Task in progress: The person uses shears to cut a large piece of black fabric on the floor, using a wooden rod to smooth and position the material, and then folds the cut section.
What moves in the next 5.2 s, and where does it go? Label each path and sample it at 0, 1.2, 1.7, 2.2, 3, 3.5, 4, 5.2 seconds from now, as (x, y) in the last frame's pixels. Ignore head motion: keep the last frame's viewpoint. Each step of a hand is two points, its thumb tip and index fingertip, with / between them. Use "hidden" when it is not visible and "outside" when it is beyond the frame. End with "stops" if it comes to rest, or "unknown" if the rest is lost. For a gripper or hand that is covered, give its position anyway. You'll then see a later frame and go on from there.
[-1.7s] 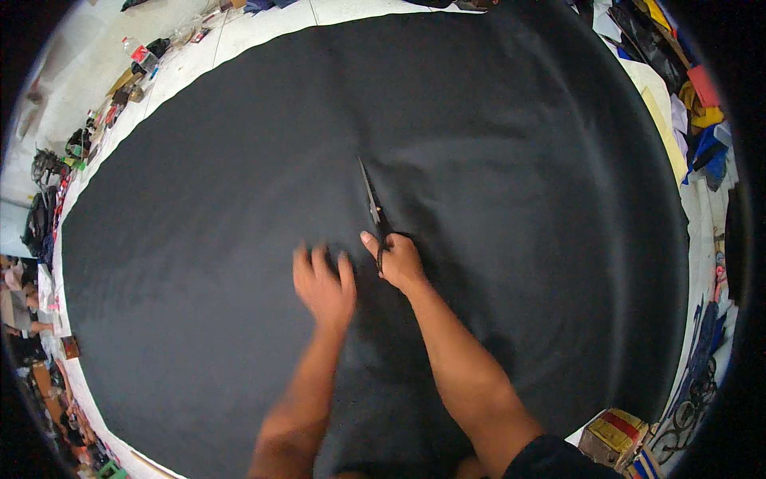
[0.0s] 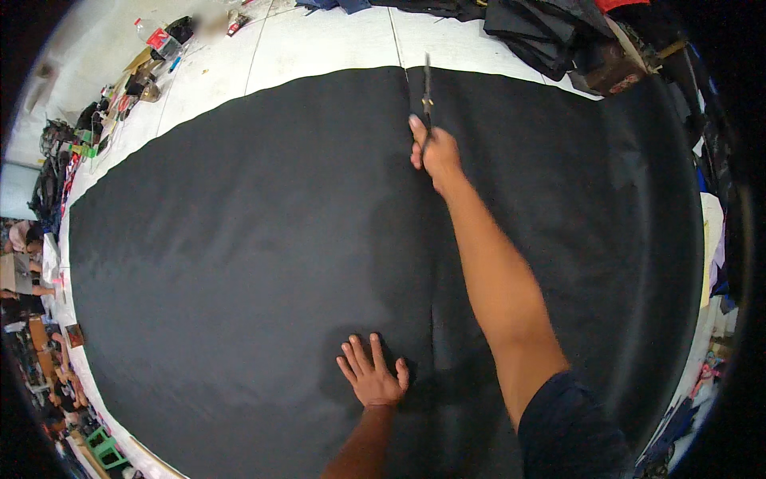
black-handled shears: (427, 110) (516, 478) outside outside outside stops
black fabric on a roll: (557, 251) (557, 251) (557, 251) (557, 251) (594, 455) hidden hidden hidden
left hand: (400, 360)/(373, 336) outside outside outside unknown
right hand: (417, 125)/(422, 149) (492, 459)/(510, 451) outside outside outside unknown

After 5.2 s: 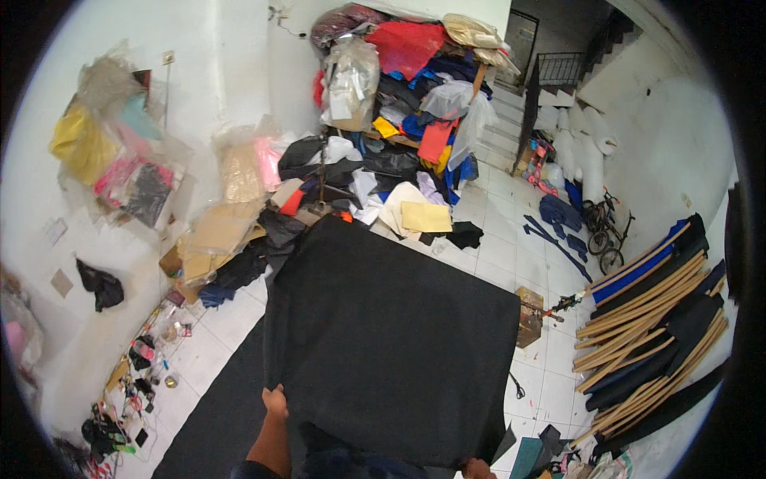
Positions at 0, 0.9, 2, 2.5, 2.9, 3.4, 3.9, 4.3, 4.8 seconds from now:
black fabric on a roll: (393, 341) (293, 453) outside outside outside outside outside outside outside
left hand: (282, 385)/(277, 383) outside unknown
right hand: (460, 469)/(458, 465) outside unknown

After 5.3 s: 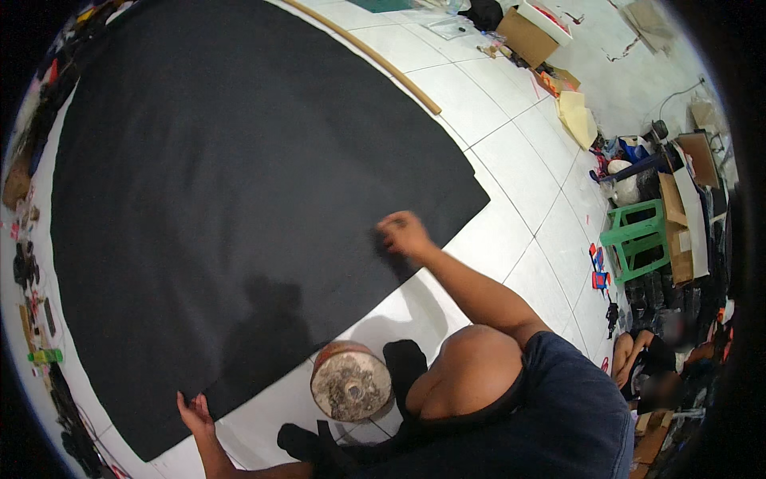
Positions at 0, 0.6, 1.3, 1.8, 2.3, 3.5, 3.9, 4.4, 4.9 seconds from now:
black fabric on a roll: (245, 198) (240, 172) (252, 173) (253, 176) (249, 185) (197, 260) (247, 222) stops
round metal weight: (351, 382) (351, 382) (351, 382) (351, 382) (351, 382) (341, 381) (307, 346) (294, 300) (284, 299)
left hand: (175, 395)/(185, 394) (173, 409)/(180, 410) (187, 422)/(196, 428) (187, 420)/(197, 428) (186, 426)/(190, 425) (194, 412)/(189, 430) (192, 422)/(187, 435) (188, 383)/(180, 387) outside
right hand: (379, 230)/(382, 229) (429, 202)/(431, 212) (443, 227)/(443, 237) (445, 229)/(446, 240) (460, 198)/(474, 182) (366, 384)/(370, 363) (328, 350)/(334, 333) (309, 335)/(301, 309) (619, 363)/(610, 359)

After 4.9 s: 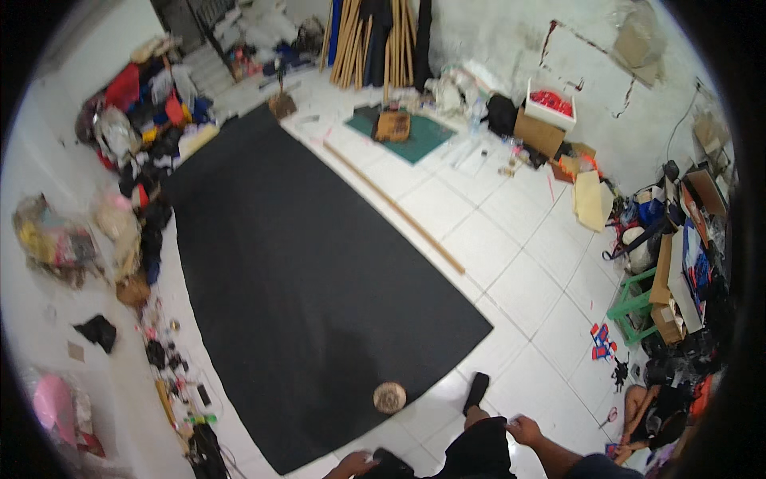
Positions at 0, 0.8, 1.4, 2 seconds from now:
left hand: (385, 457)/(376, 452) (457, 311)/(450, 319) (483, 18)/(497, 27) outside
right hand: (507, 430)/(515, 428) (564, 248)/(564, 250) (577, 226)/(579, 234) (489, 85)/(491, 90)

